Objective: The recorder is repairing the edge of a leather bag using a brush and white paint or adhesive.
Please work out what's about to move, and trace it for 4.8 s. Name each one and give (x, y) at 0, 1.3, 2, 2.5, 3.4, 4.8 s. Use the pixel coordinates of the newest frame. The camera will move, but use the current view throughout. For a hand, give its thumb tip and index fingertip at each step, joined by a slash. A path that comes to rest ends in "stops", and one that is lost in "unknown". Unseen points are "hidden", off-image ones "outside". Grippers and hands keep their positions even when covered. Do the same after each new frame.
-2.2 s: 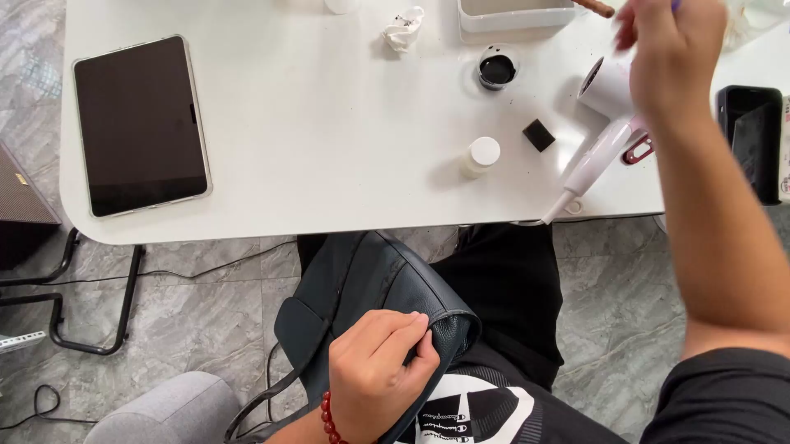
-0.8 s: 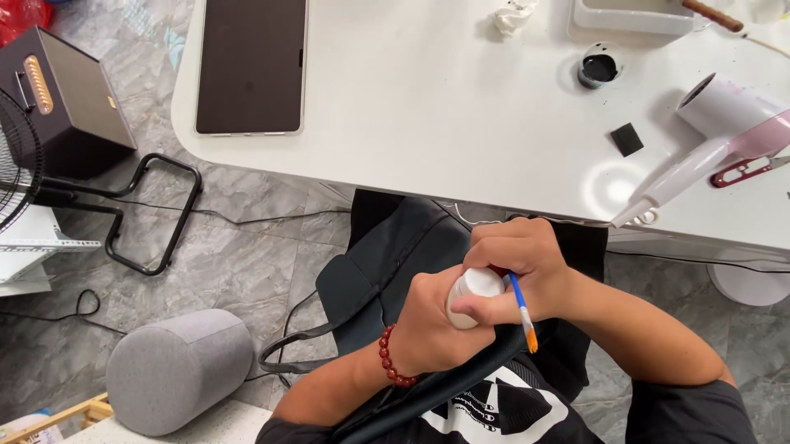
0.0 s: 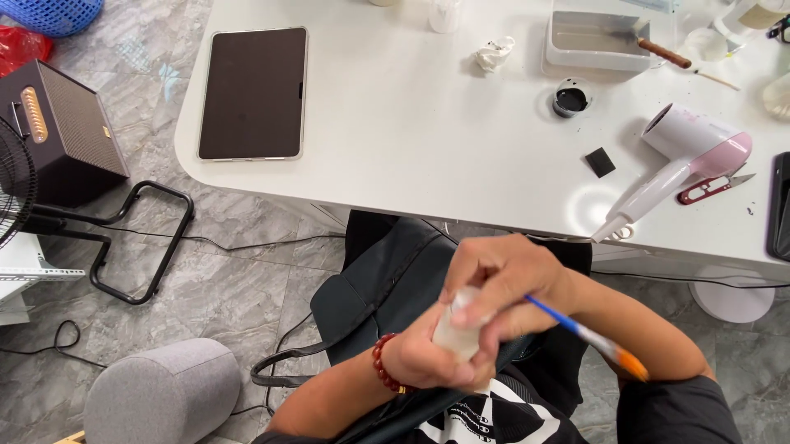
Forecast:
dark leather handbag: (395, 290) (395, 290) (395, 290) (395, 290) (420, 295) (378, 354)
blue-handled paintbrush: (564, 321) (491, 264) (560, 172) (541, 146) (506, 167) (516, 258)
small jar of white adhesive: (454, 335) (451, 295) (457, 283) (468, 282) (491, 180) (498, 188)
white jar lid: (468, 303) (466, 273) (493, 187) (515, 158) (526, 171) (526, 171)
left hand: (464, 376)/(465, 366) (478, 304)/(470, 283) (495, 301)/(469, 273) (488, 303)/(474, 252) (495, 368)/(463, 346) (285, 423)/(260, 410)
right hand: (493, 350)/(458, 317) (469, 302)/(451, 256) (490, 213)/(484, 182) (513, 170)/(534, 157) (482, 193)/(496, 168) (477, 281)/(478, 288)

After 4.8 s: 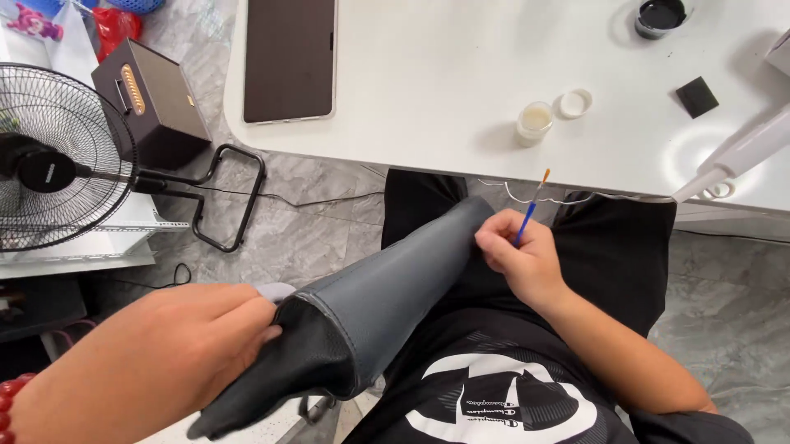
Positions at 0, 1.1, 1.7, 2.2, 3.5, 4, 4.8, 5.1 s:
dark leather handbag: (370, 302) (394, 302) (346, 275) (359, 235) (325, 240) (314, 241) (294, 229) (296, 234)
blue-handled paintbrush: (530, 212) (555, 217) (665, 172) (615, 122) (570, 154) (547, 191) (545, 219) (549, 221)
left hand: (268, 358)/(246, 344) (320, 389)/(310, 371) (369, 251)/(358, 241) (366, 260)/(363, 234) (380, 264)/(372, 239) (378, 272)/(377, 240) (401, 283)/(379, 244) (405, 303)/(384, 239)
right hand: (484, 235)/(485, 242) (536, 223)/(498, 238) (633, 161)/(606, 170) (536, 145)/(544, 142) (555, 163)/(544, 183) (524, 212)/(513, 223) (523, 231)/(521, 236) (527, 233)/(525, 238)

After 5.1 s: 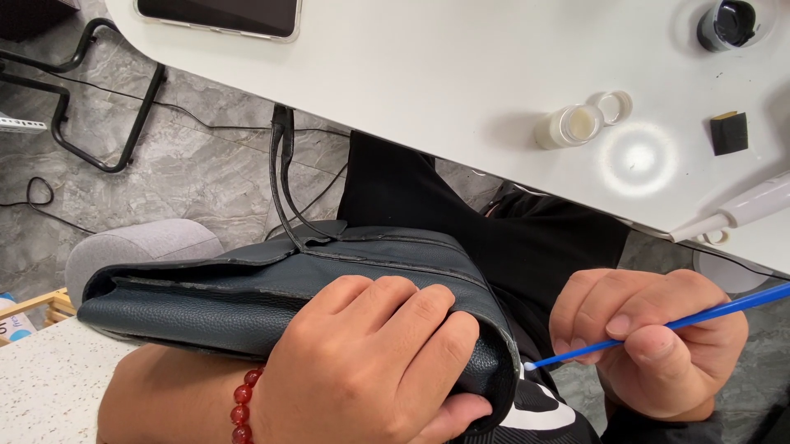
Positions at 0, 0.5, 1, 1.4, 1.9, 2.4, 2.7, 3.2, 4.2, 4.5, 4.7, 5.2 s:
blue-handled paintbrush: (675, 324) (673, 325) (670, 325) (669, 329) (669, 329) (667, 326) (658, 309) (660, 312) (655, 282) (657, 298) (657, 286) (658, 292)
left hand: (480, 409)/(461, 319) (482, 406)/(461, 321) (475, 414)/(459, 328) (484, 415)/(459, 329) (480, 417)/(460, 329) (477, 419)/(457, 332) (477, 419)/(456, 328) (478, 421)/(457, 332) stops
right hand: (644, 332)/(625, 326) (637, 331)/(616, 327) (637, 329)/(618, 322) (630, 334)/(614, 330) (633, 332)/(616, 332) (632, 328)/(613, 326) (626, 314)/(605, 315) (624, 317)/(605, 324) (605, 297)/(601, 309) (610, 309)/(605, 324) (615, 295)/(606, 307) (618, 301)/(605, 310)

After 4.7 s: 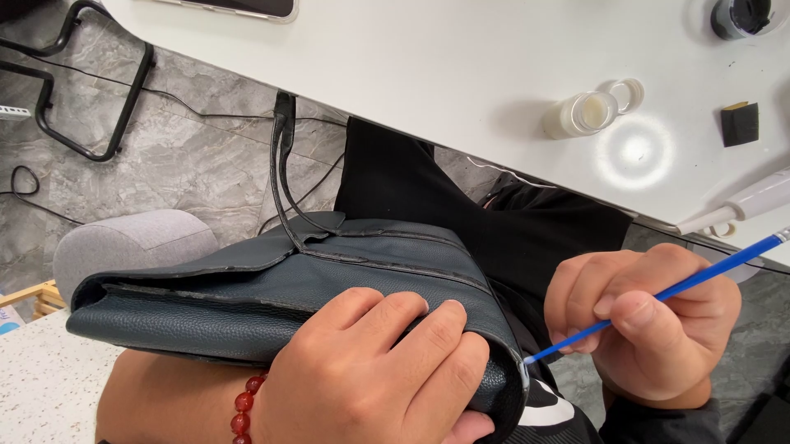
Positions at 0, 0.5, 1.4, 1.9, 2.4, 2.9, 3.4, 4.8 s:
blue-handled paintbrush: (670, 292) (672, 300) (662, 285) (661, 307) (674, 330) (675, 342) (672, 373) (665, 396)
right hand: (627, 301)/(615, 312) (630, 307)/(616, 316) (617, 300)/(603, 314) (624, 311)/(604, 313) (653, 334)/(616, 332) (651, 349)/(616, 339) (660, 376)/(626, 360) (661, 398)/(627, 373)

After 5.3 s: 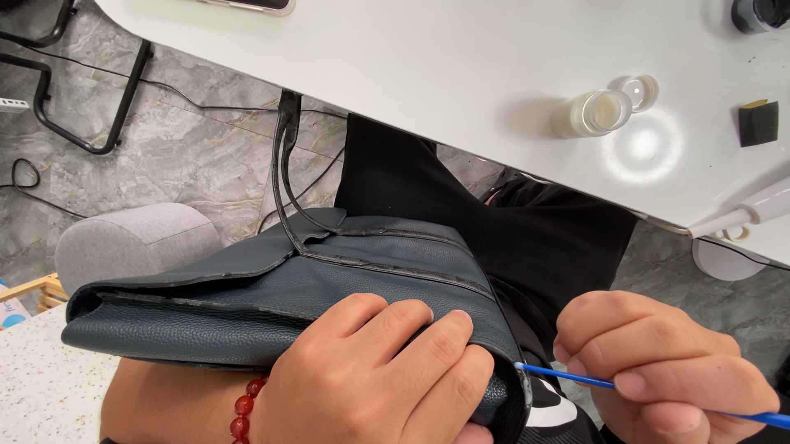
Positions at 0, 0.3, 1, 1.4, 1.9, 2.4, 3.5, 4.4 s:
left hand: (503, 436)/(467, 351) (504, 435)/(468, 351) (501, 442)/(466, 351) (499, 442)/(464, 352) outside/(462, 356) stops
right hand: (682, 410)/(640, 379) (690, 424)/(644, 388) (690, 426)/(646, 387) (694, 434)/(649, 393) (687, 423)/(643, 384) (682, 412)/(641, 382) (681, 432)/(642, 401) (678, 432)/(644, 399)

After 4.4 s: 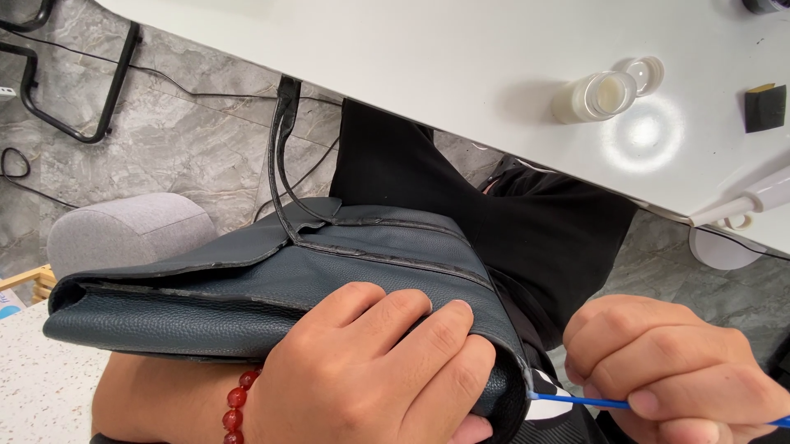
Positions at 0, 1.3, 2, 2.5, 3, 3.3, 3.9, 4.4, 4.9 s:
dark leather handbag: (312, 294) (316, 293) (317, 293) (321, 293) (323, 292) (325, 292) (330, 291) (335, 292) (339, 292)
blue-handled paintbrush: (685, 411) (685, 416) (689, 388) (686, 358) (687, 358) (687, 355) (693, 367) (696, 356) (703, 341)
left hand: (489, 443)/(467, 348) (486, 438)/(468, 346) (484, 442)/(470, 346) (486, 436)/(472, 345) (494, 434)/(476, 342) (498, 434)/(479, 341) (495, 430)/(480, 338) (509, 431)/(485, 339) (512, 431)/(485, 337)
right hand: (682, 427)/(646, 393) (677, 426)/(652, 397) (662, 393)/(645, 374) (648, 360)/(629, 365) (646, 359)/(630, 366) (645, 360)/(629, 367) (648, 367)/(631, 373) (648, 360)/(631, 367) (657, 341)/(635, 352)

